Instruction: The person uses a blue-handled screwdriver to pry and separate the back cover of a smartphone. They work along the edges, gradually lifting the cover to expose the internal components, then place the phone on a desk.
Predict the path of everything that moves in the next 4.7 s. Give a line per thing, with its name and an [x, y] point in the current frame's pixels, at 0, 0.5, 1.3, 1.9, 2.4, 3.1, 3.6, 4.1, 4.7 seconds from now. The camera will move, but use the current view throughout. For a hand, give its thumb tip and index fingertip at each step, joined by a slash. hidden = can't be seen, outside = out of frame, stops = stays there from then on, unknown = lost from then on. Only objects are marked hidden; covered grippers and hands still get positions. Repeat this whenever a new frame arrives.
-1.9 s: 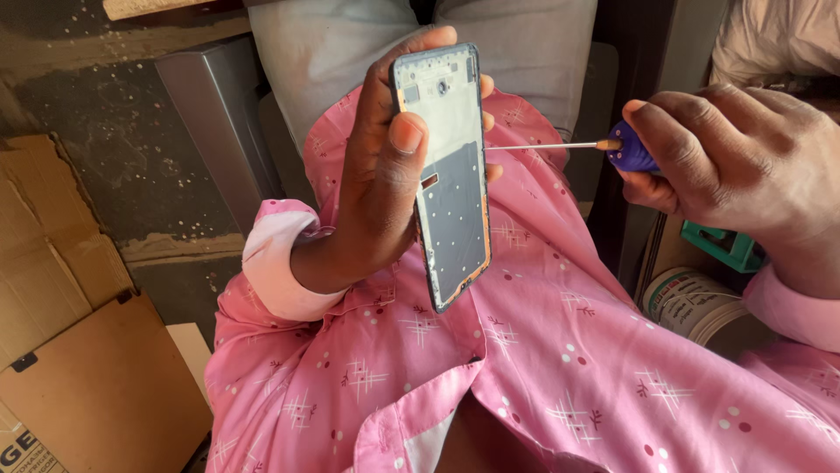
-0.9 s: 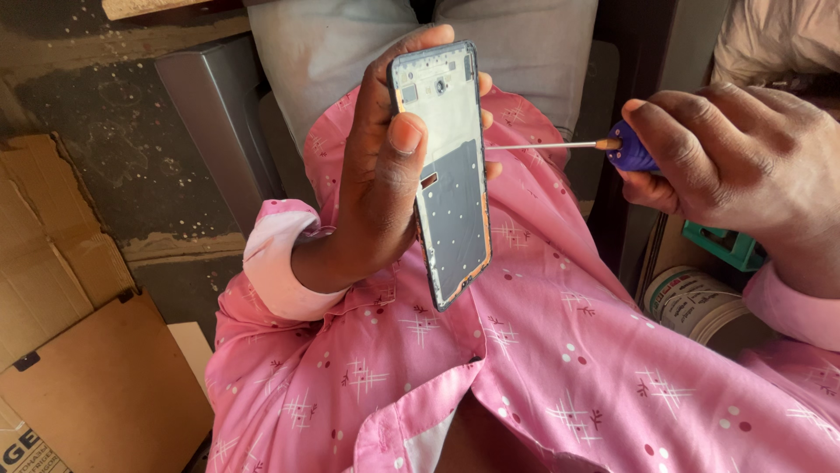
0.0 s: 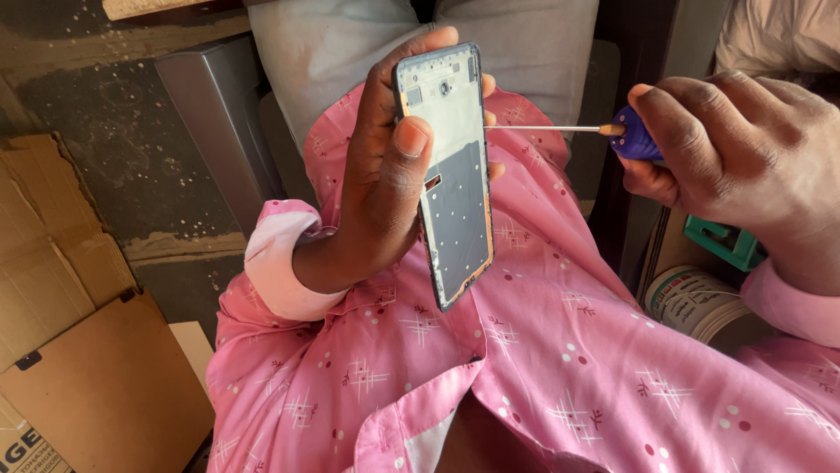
smartphone frame: [450, 171] [452, 167] [459, 158] [465, 163] [459, 157] [459, 155] [467, 161] [463, 156] [467, 149]
left hand: [407, 134]/[436, 51] [420, 142]/[430, 50] [450, 151]/[431, 51] [456, 151]/[437, 56] [448, 148]/[429, 52] [448, 149]/[430, 54] [458, 157]/[436, 60] [455, 156]/[429, 58] [470, 172]/[427, 59]
right hand: [617, 140]/[643, 86] [612, 143]/[645, 85] [608, 138]/[641, 76] [603, 138]/[643, 70] [600, 143]/[641, 76] [607, 141]/[639, 82] [605, 137]/[643, 69] [602, 142]/[640, 74] [606, 140]/[635, 79]

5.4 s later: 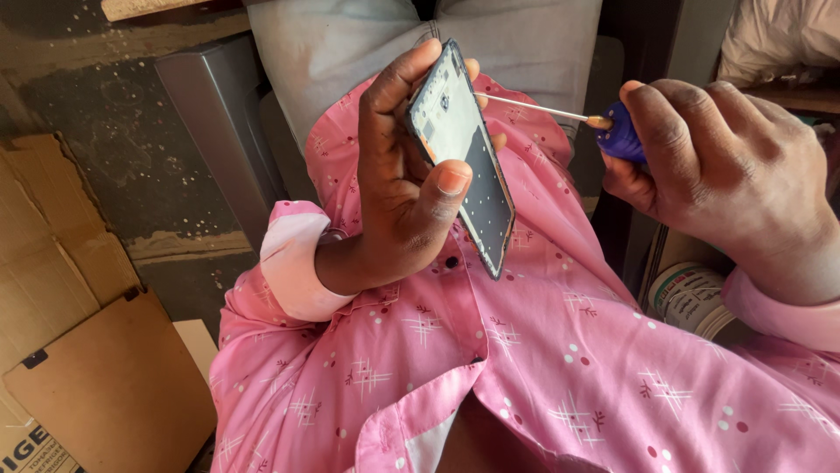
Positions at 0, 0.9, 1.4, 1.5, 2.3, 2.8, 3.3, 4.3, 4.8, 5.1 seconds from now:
smartphone frame: [465, 154] [455, 152] [456, 154] [451, 154] [425, 153] [424, 157] [418, 157] [421, 155] [413, 146] [410, 171]
blue-handled screwdriver: [616, 129] [618, 137] [619, 139] [618, 143] [625, 155] [611, 156] [608, 154] [610, 154] [594, 156] [563, 171]
left hand: [456, 180]/[420, 61] [426, 166]/[411, 55] [426, 161]/[413, 53] [415, 159]/[411, 51] [367, 151]/[387, 43] [369, 155]/[390, 48] [360, 154]/[384, 46] [370, 161]/[379, 46] [368, 206]/[337, 58] [377, 267]/[304, 97]
right hand: [604, 150]/[640, 86] [603, 151]/[640, 96] [602, 153]/[639, 99] [602, 158]/[637, 107] [604, 169]/[641, 112] [595, 165]/[623, 114] [592, 157]/[621, 109] [590, 166]/[622, 114] [581, 169]/[614, 119] [542, 187]/[580, 126]

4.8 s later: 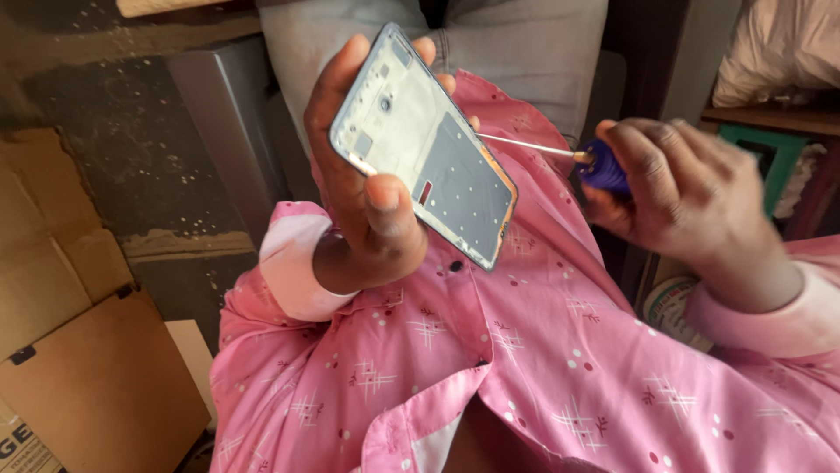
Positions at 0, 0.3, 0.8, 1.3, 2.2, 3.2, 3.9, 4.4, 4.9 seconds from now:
smartphone frame: [425, 146] [424, 169] [408, 156] [398, 165] [407, 166] [396, 158] [387, 156] [396, 158] [395, 153]
blue-handled screwdriver: [597, 163] [566, 176] [554, 174] [543, 173] [541, 171] [541, 169] [547, 167] [550, 166] [583, 151]
left hand: [382, 202]/[353, 60] [389, 262]/[322, 96] [331, 251]/[266, 54] [311, 271]/[254, 82] [340, 273]/[268, 90] [322, 265]/[254, 86] [302, 261]/[238, 85] [316, 267]/[254, 91] [303, 242]/[282, 32]
right hand: [584, 175]/[618, 127] [546, 192]/[584, 133] [537, 188]/[569, 132] [520, 190]/[558, 133] [518, 191]/[554, 131] [519, 188]/[555, 130] [528, 183]/[561, 128] [529, 182]/[564, 126] [560, 164]/[604, 107]

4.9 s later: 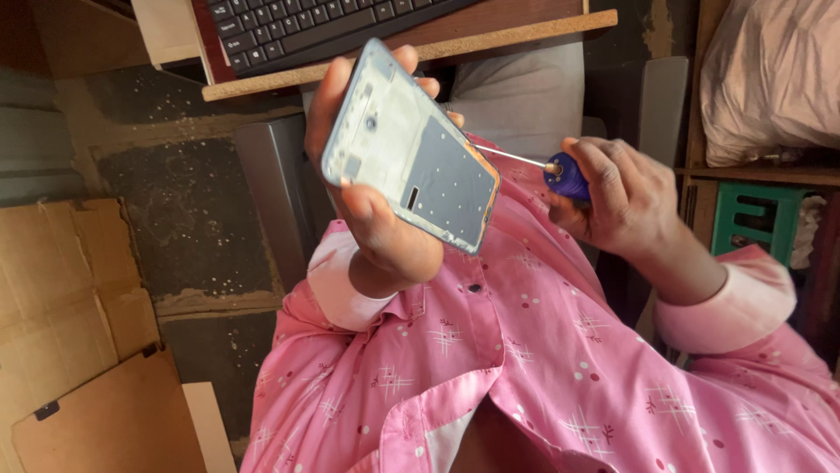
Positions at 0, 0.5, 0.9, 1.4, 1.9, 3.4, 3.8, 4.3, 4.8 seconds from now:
smartphone frame: [413, 148] [416, 143] [406, 142] [419, 151] [423, 149] [436, 157] [425, 150] [429, 148] [421, 148]
blue-handled screwdriver: [563, 173] [577, 155] [574, 161] [586, 168] [582, 163] [569, 164] [578, 176] [572, 167] [583, 170]
left hand: [347, 202]/[338, 72] [345, 169]/[362, 52] [333, 178]/[346, 60] [352, 178]/[367, 67] [360, 179]/[374, 66] [372, 186]/[386, 83] [360, 182]/[374, 76] [365, 181]/[379, 73] [350, 178]/[364, 75]
right hand: [546, 186]/[575, 138] [565, 165]/[590, 119] [557, 176]/[583, 125] [571, 175]/[598, 130] [562, 176]/[591, 125] [555, 179]/[583, 132] [560, 187]/[590, 141] [556, 177]/[583, 132] [561, 182]/[592, 135]

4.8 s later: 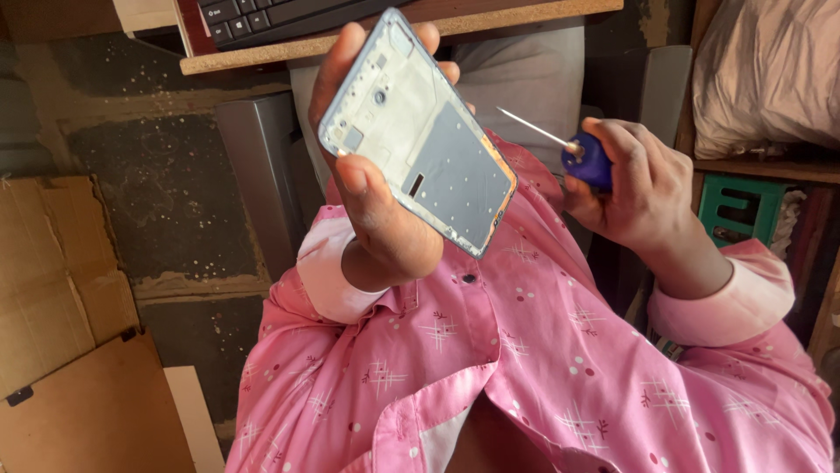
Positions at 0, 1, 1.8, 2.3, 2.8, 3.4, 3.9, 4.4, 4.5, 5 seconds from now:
smartphone frame: [419, 131] [404, 127] [399, 132] [397, 129] [404, 130] [410, 131] [416, 134] [412, 132] [414, 132] [424, 134]
blue-handled screwdriver: [584, 156] [568, 176] [551, 173] [553, 172] [558, 176] [555, 171] [551, 175] [562, 175] [560, 173] [560, 160]
left hand: [341, 165]/[355, 48] [324, 177]/[329, 49] [318, 188]/[325, 69] [317, 184]/[326, 63] [328, 184]/[330, 62] [333, 179]/[341, 51] [340, 188]/[346, 68] [337, 183]/[344, 58] [336, 178]/[348, 61] [346, 172]/[359, 57]
right hand: [561, 168]/[595, 119] [549, 188]/[577, 142] [534, 188]/[561, 140] [534, 184]/[562, 136] [539, 189]/[566, 141] [536, 185]/[564, 136] [532, 190]/[559, 139] [542, 189]/[569, 139] [541, 188]/[570, 137] [537, 174]/[567, 123]

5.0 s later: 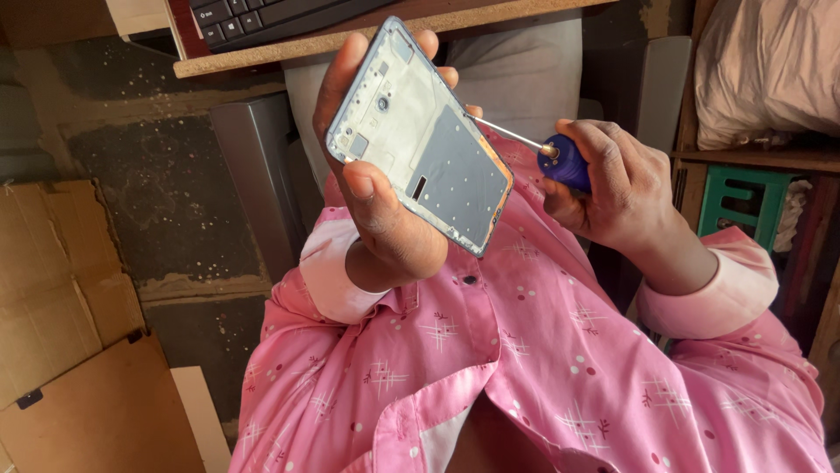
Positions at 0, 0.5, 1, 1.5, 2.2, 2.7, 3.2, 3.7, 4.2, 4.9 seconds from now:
smartphone frame: [421, 135] [429, 137] [441, 138] [455, 142] [401, 129] [380, 133] [373, 135] [371, 139] [370, 131] [373, 124]
blue-handled screwdriver: [560, 159] [551, 152] [545, 139] [544, 132] [565, 179] [544, 189] [540, 189] [538, 186] [541, 185] [552, 175]
left hand: [341, 175]/[355, 57] [355, 176]/[368, 61] [378, 172]/[381, 56] [405, 170]/[405, 59] [323, 173]/[334, 55] [309, 211]/[295, 72] [305, 222]/[277, 81] [293, 227]/[276, 92] [282, 197]/[275, 67] [283, 180]/[297, 61]
right hand: [537, 173]/[567, 121] [530, 166]/[560, 111] [524, 153]/[555, 100] [522, 151]/[557, 94] [545, 195]/[569, 145] [528, 207]/[546, 156] [523, 206]/[541, 157] [519, 202]/[539, 153] [522, 204]/[544, 151] [533, 192]/[559, 140]

